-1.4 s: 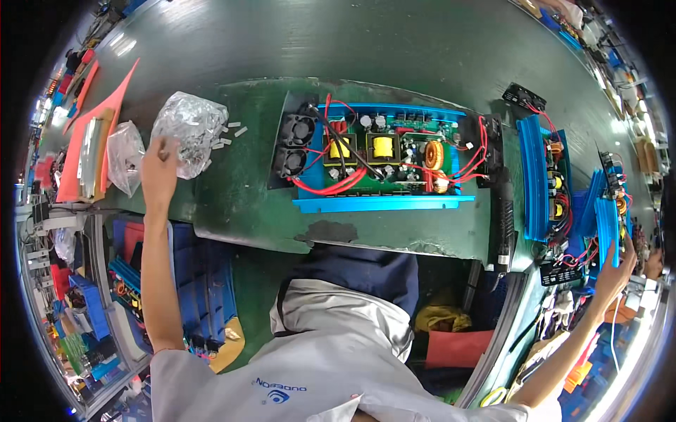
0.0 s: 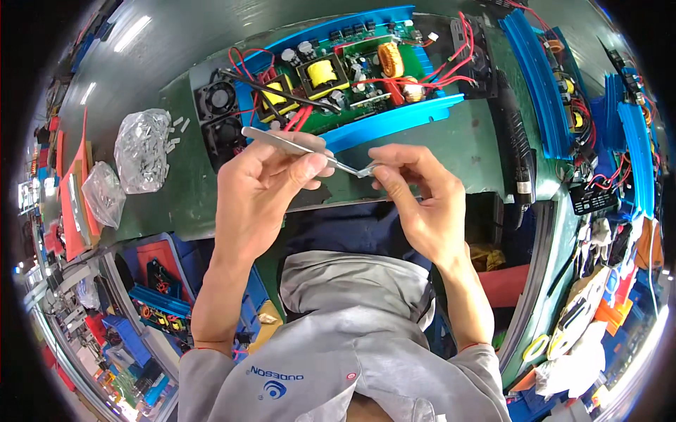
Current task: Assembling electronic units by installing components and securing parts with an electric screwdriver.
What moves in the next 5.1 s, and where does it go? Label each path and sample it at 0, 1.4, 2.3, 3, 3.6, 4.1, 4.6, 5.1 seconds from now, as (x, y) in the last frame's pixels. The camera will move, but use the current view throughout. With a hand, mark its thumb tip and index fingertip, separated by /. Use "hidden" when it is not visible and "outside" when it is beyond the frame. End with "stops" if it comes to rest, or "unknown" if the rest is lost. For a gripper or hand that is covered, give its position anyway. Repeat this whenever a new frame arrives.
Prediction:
black electric screwdriver: (519, 153) (383, 219) (373, 233) (380, 234) (382, 233) (397, 232) (509, 121) (488, 132)
metal tweezers: (301, 150) (252, 114) (303, 144) (312, 183) (346, 166) (334, 167) (229, 158) (239, 201)
black dual-fan end panel: (219, 116) (219, 116) (219, 116) (219, 116) (219, 116) (219, 116) (218, 106) (247, 62)
small metal clamp bar: (367, 171) (302, 119) (339, 122) hidden hidden hidden hidden hidden
left hand: (315, 158)/(315, 146) (277, 118)/(269, 102) (301, 143)/(296, 130) (303, 150)/(306, 117) (312, 167)/(319, 132) (303, 159)/(310, 127) (238, 147)/(213, 141) (257, 161)/(206, 144)
right hand: (378, 172)/(373, 153) (386, 246)/(370, 233) (408, 246)/(362, 260) (385, 275)/(368, 262) (415, 252)/(376, 254) (430, 250)/(386, 250) (515, 154)/(527, 138) (320, 95)/(328, 82)

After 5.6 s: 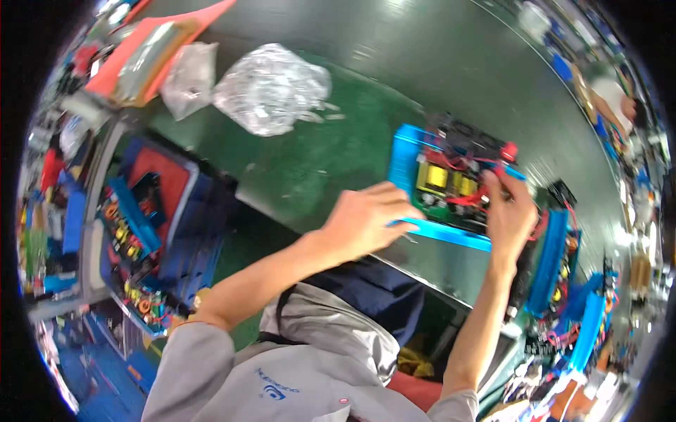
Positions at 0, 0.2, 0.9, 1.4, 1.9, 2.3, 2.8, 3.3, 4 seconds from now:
black electric screwdriver: (520, 283) (520, 283) (518, 276) (429, 313) (394, 289) (398, 287) (399, 282) (389, 310) (396, 310)
metal tweezers: (407, 236) (394, 228) (345, 199) stops
small metal clamp bar: hidden hidden (335, 113) (435, 192) (448, 213) (435, 209) (435, 200) (439, 223) hidden
left hand: (408, 231)/(413, 218) (413, 225)/(407, 208) (330, 116)/(328, 108) (431, 193)/(428, 185) (440, 211)/(450, 205) (431, 202)/(439, 197) (429, 195)/(437, 187) (423, 223)/(431, 216) (416, 239)/(427, 220)
right hand: (488, 177)/(498, 175) (494, 188)/(507, 181) (511, 295)/(527, 293) (398, 345)/(407, 331) (385, 330)/(405, 306) (393, 323)/(405, 305) (420, 315)/(396, 305) (418, 320)/(367, 325) (425, 322)/(372, 316)

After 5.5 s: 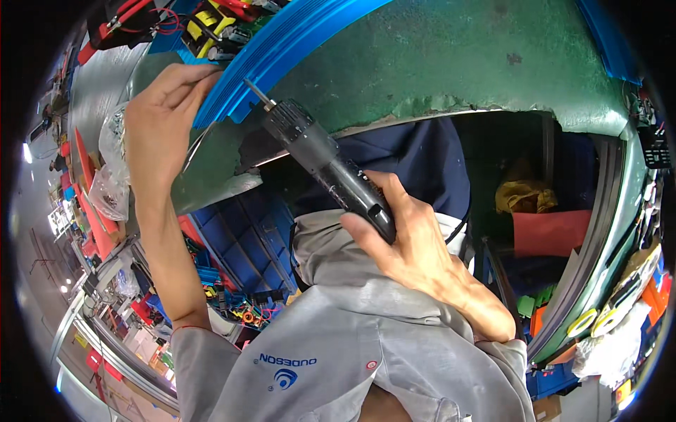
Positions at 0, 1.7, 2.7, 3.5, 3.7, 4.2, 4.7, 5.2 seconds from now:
blue inverter chassis with circuit board: (264, 26) (264, 26) outside outside outside stops
black electric screwdriver: (325, 164) (451, 149) (589, 45) stops
metal tweezers: (195, 148) (195, 148) (195, 148) (195, 148) (195, 148) (208, 138) (187, 154) (132, 133)
right hand: (351, 222)/(363, 181) (446, 203)/(438, 169) (545, 111)/(559, 72) unknown

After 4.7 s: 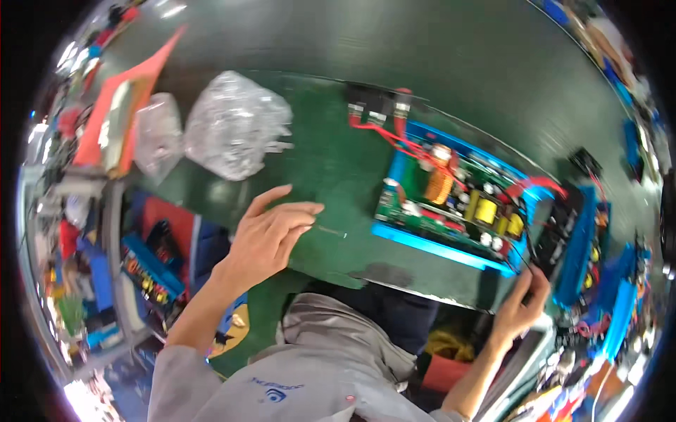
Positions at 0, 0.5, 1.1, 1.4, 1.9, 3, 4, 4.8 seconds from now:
black electric screwdriver: (543, 305) (543, 305) (543, 305) (543, 305) (543, 305) (439, 318) (444, 317) (437, 338)
metal tweezers: (317, 227) (240, 123) (388, 281) (397, 270) (448, 258) (449, 208) (450, 198) (432, 268)
small metal clamp bar: hidden hidden (420, 285) (459, 286) (468, 292) (460, 223) hidden (479, 259)
left hand: (300, 227)/(308, 219) (255, 133)/(237, 124) (406, 290)/(407, 285) (426, 267)/(426, 265) (462, 274)/(462, 258) (455, 218)/(463, 203) (456, 215)/(464, 201) (448, 266)/(460, 260)
right hand: (525, 274)/(528, 269) (501, 293)/(509, 282) (414, 303)/(428, 287) (458, 293)/(455, 288) (472, 297)/(475, 285) (407, 341)/(422, 323) (446, 335)/(412, 323) (452, 351)/(403, 354)

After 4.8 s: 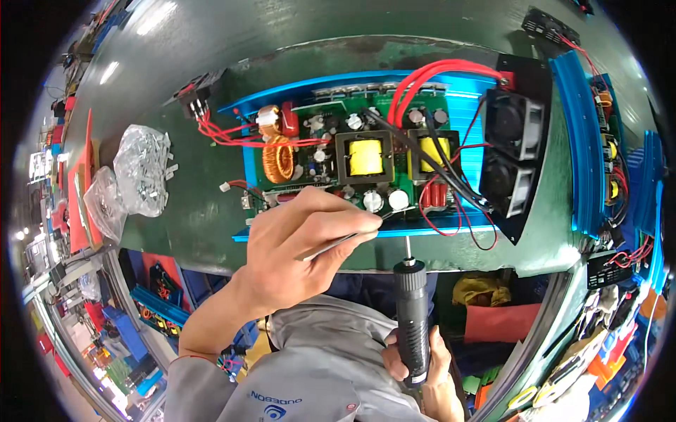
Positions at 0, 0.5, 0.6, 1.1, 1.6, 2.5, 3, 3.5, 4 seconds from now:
black electric screwdriver: (412, 316) (413, 318) (415, 318) (411, 318) (408, 318) (407, 319) (415, 305) (446, 294) (398, 307)
metal tweezers: (349, 237) (337, 240) (343, 237) (348, 243) (336, 246) (375, 259) (376, 262) (227, 196) (211, 205)
left hand: (362, 231)/(365, 220) (359, 234)/(361, 216) (364, 234)/(366, 217) (364, 236)/(369, 221) (352, 233)/(358, 225) (357, 249)/(373, 220) (369, 238)/(383, 211) (223, 199)/(214, 179) (159, 159)/(161, 153)
right hand: (445, 325)/(379, 338) (438, 322)/(381, 348) (437, 319)/(384, 350) (442, 324)/(377, 340) (442, 331)/(374, 338) (444, 336)/(377, 332) (447, 320)/(387, 310) (465, 314)/(437, 290) (416, 329)/(393, 302)

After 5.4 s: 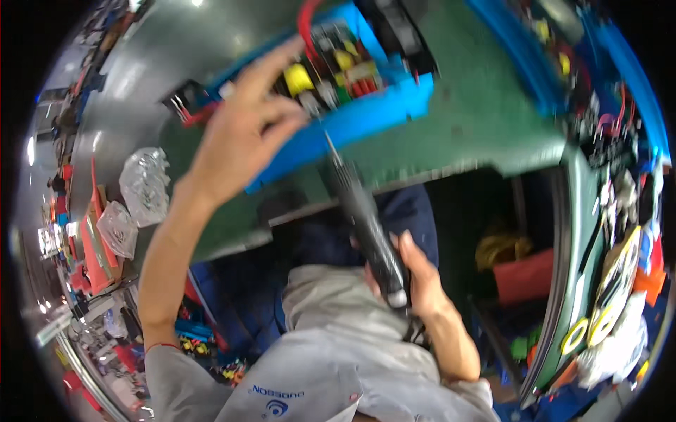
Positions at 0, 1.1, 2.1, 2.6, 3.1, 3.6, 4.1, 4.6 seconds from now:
black electric screwdriver: (370, 232) (391, 250) (422, 228) (356, 225) (347, 218) (362, 235) (373, 245) (376, 249)
small metal clamp bar: hidden hidden (154, 170) (189, 149) (266, 115) (300, 123) (304, 125) hidden
left hand: (294, 118)/(291, 111) (296, 166)/(307, 132) (157, 165)/(154, 161) (137, 167)/(134, 162) (255, 122)/(254, 111) (281, 137)/(275, 127) (289, 143)/(283, 129) (282, 163)/(296, 136)
right hand: (408, 231)/(354, 244) (432, 248)/(371, 272) (447, 244)/(412, 236) (391, 252)/(372, 239) (383, 243)/(365, 230) (399, 240)/(358, 253) (408, 241)/(358, 265) (404, 251)/(366, 269)

